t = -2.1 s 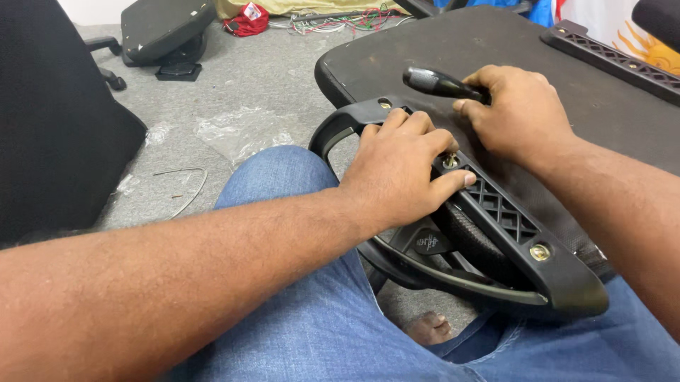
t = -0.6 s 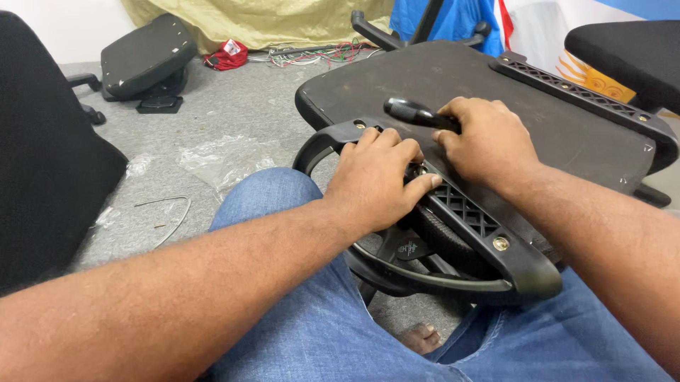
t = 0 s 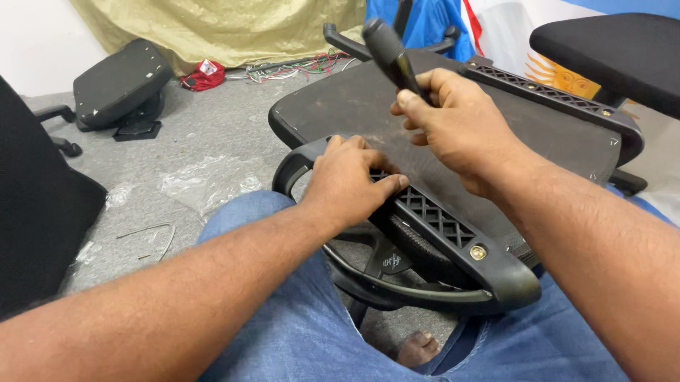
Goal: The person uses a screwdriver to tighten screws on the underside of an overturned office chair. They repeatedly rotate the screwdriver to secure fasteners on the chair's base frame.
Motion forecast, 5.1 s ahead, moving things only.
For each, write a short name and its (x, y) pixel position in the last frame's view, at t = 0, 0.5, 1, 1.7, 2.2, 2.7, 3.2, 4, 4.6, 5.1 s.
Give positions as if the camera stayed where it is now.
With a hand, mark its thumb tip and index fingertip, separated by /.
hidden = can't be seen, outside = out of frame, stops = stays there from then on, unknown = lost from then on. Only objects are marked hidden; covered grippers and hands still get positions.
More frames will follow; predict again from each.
black-handled screwdriver: (410, 85) (410, 73) (409, 84) (413, 76) (400, 64) (397, 70) (397, 88) (403, 76) (401, 87) (407, 84)
left hand: (404, 184)/(394, 175) (406, 181)/(391, 173) (406, 183)/(393, 174) (407, 175)/(397, 171) (409, 173)/(394, 168) (410, 176)/(392, 174) (417, 178)/(396, 172) stops
right hand: (402, 97)/(401, 98) (410, 56)/(395, 58) (420, 65)/(400, 63) (408, 65)/(396, 63) (394, 71)/(397, 64) (393, 72)/(387, 67) (404, 69)/(394, 67) (393, 72)/(396, 63) (406, 72)/(398, 66) (412, 71)/(402, 61)

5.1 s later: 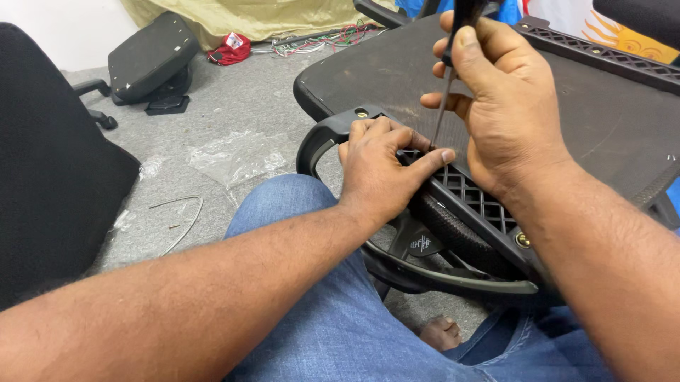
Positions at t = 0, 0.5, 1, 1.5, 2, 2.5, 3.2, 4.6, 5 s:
black-handled screwdriver: (453, 51) (454, 53) (457, 44) (466, 42) (454, 49) (464, 56) (457, 52) (454, 50) (447, 47)
left hand: (452, 161)/(425, 157) (445, 164)/(423, 160) (437, 158)/(425, 154) (431, 159)/(423, 152) (441, 160)/(420, 159) (440, 161)/(419, 156) (441, 160)/(421, 155) (446, 160)/(422, 148) (436, 160)/(426, 151)
right hand: (461, 35)/(448, 24) (460, 38)/(462, 12) (447, 42)/(448, 30) (445, 51)/(454, 25) (437, 53)/(440, 29) (443, 54)/(461, 21) (460, 50)/(464, 17) (465, 41)/(452, 26) (443, 49)/(455, 17)

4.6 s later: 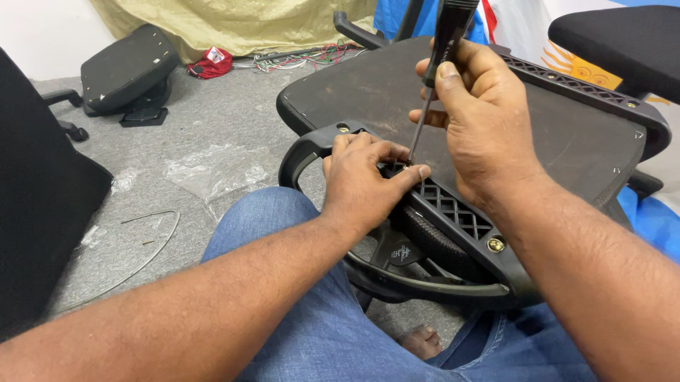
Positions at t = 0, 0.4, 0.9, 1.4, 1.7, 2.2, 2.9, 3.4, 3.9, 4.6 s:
black-handled screwdriver: (433, 72) (427, 70) (431, 72) (428, 72) (428, 74) (422, 77) (436, 67) (449, 74) (455, 76) (448, 68)
left hand: (427, 175)/(404, 163) (418, 175)/(408, 166) (426, 179)/(404, 172) (427, 179)/(404, 175) (422, 178)/(413, 169) (431, 178)/(420, 163) (429, 175)/(415, 174) (423, 172)/(411, 168) (426, 167)/(411, 157) (425, 175)/(406, 172)
right hand: (444, 65)/(432, 51) (423, 72)/(434, 43) (427, 67)/(429, 45) (434, 59)/(428, 41) (432, 62)/(427, 46) (432, 63)/(431, 45) (427, 69)/(423, 53) (436, 66)/(437, 47) (436, 67)/(454, 43) (432, 63)/(445, 50)

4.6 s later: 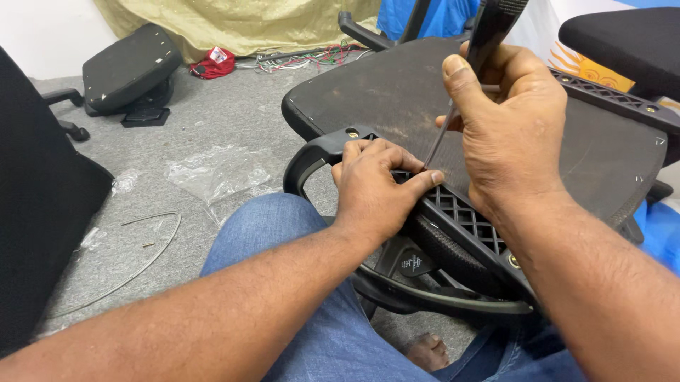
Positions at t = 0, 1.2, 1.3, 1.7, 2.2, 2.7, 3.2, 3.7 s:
left hand: (440, 181)/(419, 177) (444, 175)/(424, 165) (440, 174)/(424, 167) (441, 177)/(420, 170) (441, 177)/(420, 171) (440, 179)/(422, 172) (443, 181)/(416, 180) (451, 174)/(429, 168)
right hand: (454, 65)/(466, 51) (458, 56)/(467, 50) (456, 60)/(473, 42) (460, 61)/(463, 48) (451, 64)/(475, 40) (470, 61)/(478, 43) (461, 64)/(462, 50) (465, 71)/(475, 48)

